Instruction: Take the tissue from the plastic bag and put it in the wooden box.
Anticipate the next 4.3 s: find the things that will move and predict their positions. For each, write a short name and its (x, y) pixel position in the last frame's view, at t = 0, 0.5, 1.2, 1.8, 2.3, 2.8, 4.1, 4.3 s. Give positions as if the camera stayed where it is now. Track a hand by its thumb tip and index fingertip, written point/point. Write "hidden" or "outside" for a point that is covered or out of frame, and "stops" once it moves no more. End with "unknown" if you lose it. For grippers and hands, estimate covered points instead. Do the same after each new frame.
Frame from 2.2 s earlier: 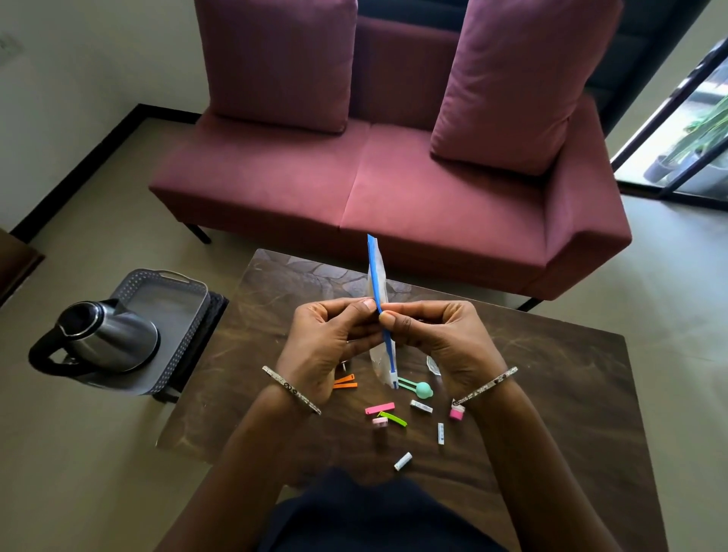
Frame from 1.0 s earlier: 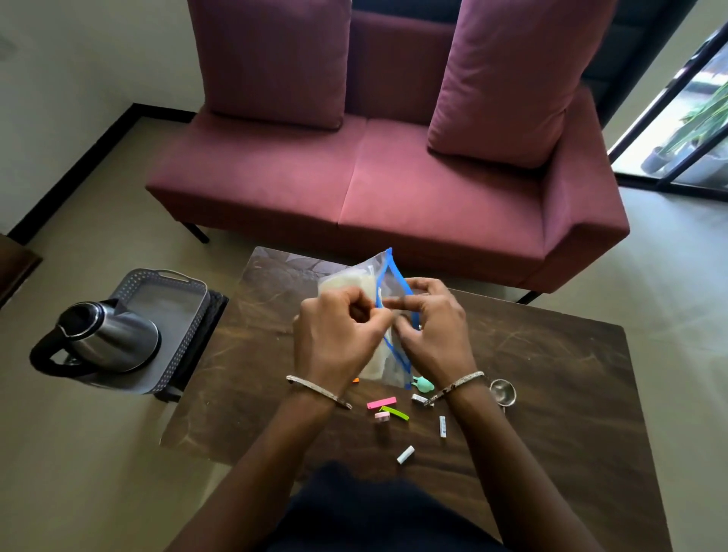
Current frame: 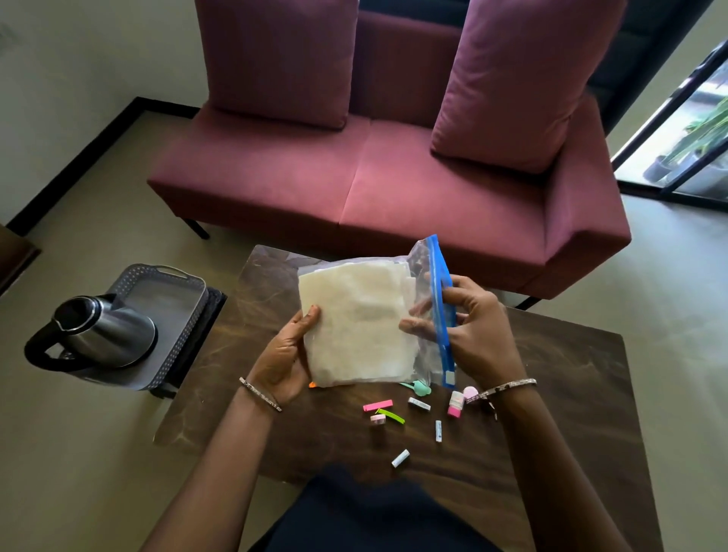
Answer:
clear zip bag with blue seal: (370, 319) (367, 316) (370, 312) (351, 316) (324, 316) (280, 379) (249, 400) (249, 400)
white tissue: hidden hidden (392, 291) (418, 258) (449, 303) (326, 386) (277, 331) (290, 330)
left hand: (318, 309)/(332, 298) (315, 304)/(331, 293) (312, 314)/(335, 310) (320, 327)/(332, 322) (298, 334)/(315, 326) (262, 398)/(267, 387) (246, 336)/(257, 341) (262, 314)/(271, 313)
right hand: (400, 325)/(416, 303) (396, 313)/(407, 309) (423, 270)/(427, 277) (460, 234)/(474, 224) (463, 274)/(447, 270) (297, 349)/(305, 355) (289, 325)/(294, 318) (302, 323)/(305, 315)

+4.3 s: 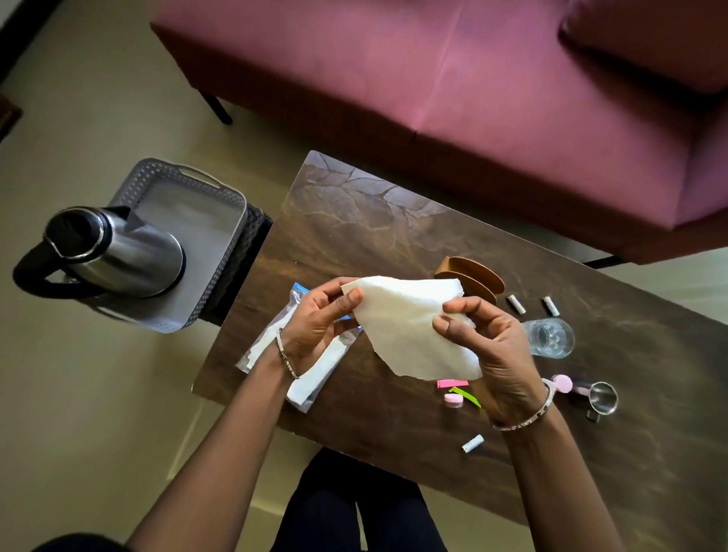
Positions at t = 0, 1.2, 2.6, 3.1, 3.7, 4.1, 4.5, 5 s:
white tissue: (409, 326) (505, 289) (456, 295) (472, 291) (473, 280) (469, 281) (465, 280) (474, 281)
left hand: (363, 291)/(370, 284) (500, 262)/(508, 244) (419, 278)/(419, 266) (433, 263)/(432, 262) (444, 256)/(446, 259) (438, 258)/(437, 263) (430, 241)/(426, 252) (455, 283)/(466, 262)
right hand: (439, 325)/(443, 311) (502, 306)/(473, 237) (502, 309)/(500, 298) (522, 298)/(514, 300) (505, 295)/(509, 295) (500, 303)/(502, 299) (502, 300)/(500, 298) (502, 308)/(503, 298)

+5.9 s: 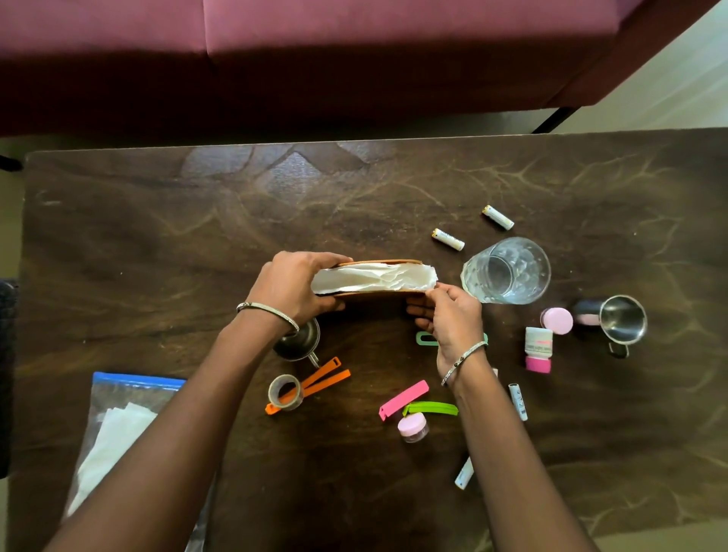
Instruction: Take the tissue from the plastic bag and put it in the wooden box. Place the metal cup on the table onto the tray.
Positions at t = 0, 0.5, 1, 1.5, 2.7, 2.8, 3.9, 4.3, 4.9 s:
small steel cup with handle: (298, 339) (298, 339) (298, 339) (298, 339) (298, 339) (298, 339) (309, 347) (411, 388) (426, 404)
small steel cup with handle: (618, 318) (618, 318) (618, 318) (618, 318) (618, 318) (618, 318) (618, 318) (618, 318) (636, 329)
left hand: (341, 301)/(349, 253) (344, 301)/(350, 244) (302, 281)/(302, 277) (310, 278)/(312, 270) (270, 265)/(282, 271) (242, 277)/(264, 275) (304, 380)/(310, 317) (437, 417)/(407, 358) (461, 427)/(410, 373)
right hand: (431, 290)/(424, 283) (429, 285)/(422, 279) (430, 274)/(428, 282) (432, 274)/(431, 282) (435, 267)/(435, 277) (435, 275)/(436, 282) (571, 374)/(572, 366) (648, 342)/(678, 299) (603, 342)/(650, 313)

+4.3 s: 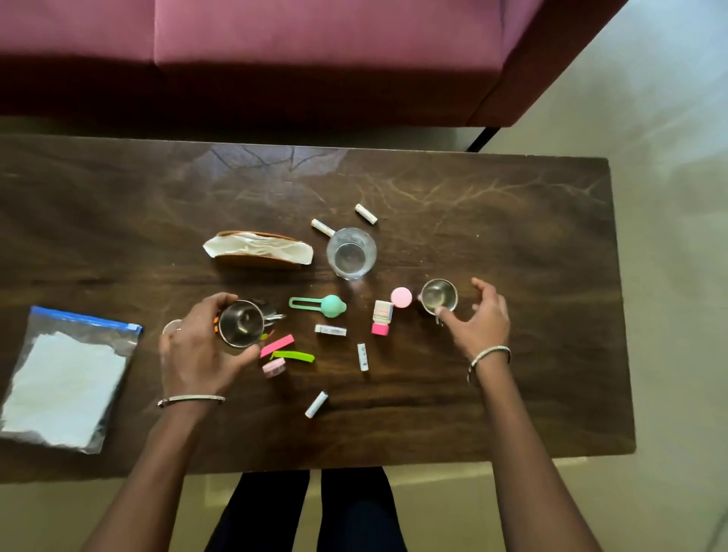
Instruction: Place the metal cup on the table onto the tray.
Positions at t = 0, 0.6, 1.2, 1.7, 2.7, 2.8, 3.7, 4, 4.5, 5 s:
small steel cup with handle: (241, 323) (242, 330) outside outside outside outside outside outside outside outside
small steel cup with handle: (438, 297) (440, 304) (102, 464) outside outside outside outside outside outside outside
left hand: (260, 346)/(236, 301) (262, 348)/(228, 308) outside outside outside outside outside outside outside outside
right hand: (437, 312)/(469, 284) (414, 312)/(450, 293) (73, 524)/(107, 426) outside outside outside outside outside outside outside

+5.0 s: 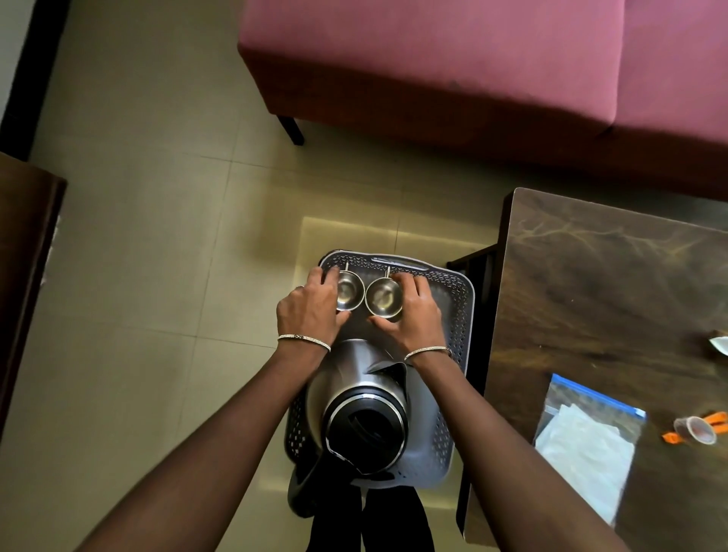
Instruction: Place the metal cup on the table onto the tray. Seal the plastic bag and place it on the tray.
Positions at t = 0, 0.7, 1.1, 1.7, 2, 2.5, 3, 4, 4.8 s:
clear zip bag with blue seal: (586, 451) (586, 451) (586, 451) (586, 451) (586, 451) (586, 458) outside hidden hidden
left hand: (347, 317)/(331, 273) (342, 290)/(334, 302) (521, 418)/(517, 431) (653, 522)/(655, 530) (645, 491)/(639, 484) (603, 455)/(593, 433) outside unknown
right hand: (370, 321)/(394, 281) (421, 336)/(438, 329) (543, 416)/(536, 424) outside (707, 492)/(694, 489) (626, 428)/(628, 430) outside unknown

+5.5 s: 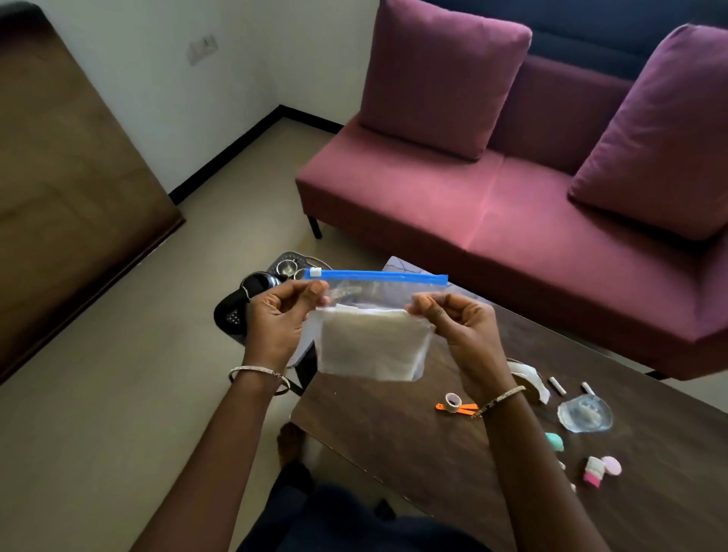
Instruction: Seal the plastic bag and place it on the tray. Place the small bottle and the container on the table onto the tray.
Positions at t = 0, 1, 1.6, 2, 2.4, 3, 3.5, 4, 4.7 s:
clear zip bag with blue seal: (373, 326) (303, 248) (291, 265) (294, 272) (289, 276) (295, 273) stops
left hand: (321, 285)/(323, 282) (274, 224)/(276, 225) (265, 243)/(266, 238) (271, 246)/(276, 244) (268, 262)/(275, 255) (268, 256)/(272, 245) (271, 244)/(275, 240) (325, 293)/(330, 291) (441, 421)/(448, 422)
right hand: (423, 298)/(415, 298) (328, 244)/(326, 244) (311, 271)/(309, 272) (312, 273)/(326, 271) (306, 268)/(309, 272) (307, 273)/(330, 266) (321, 282)/(334, 278) (364, 311)/(357, 313) (504, 459)/(498, 461)

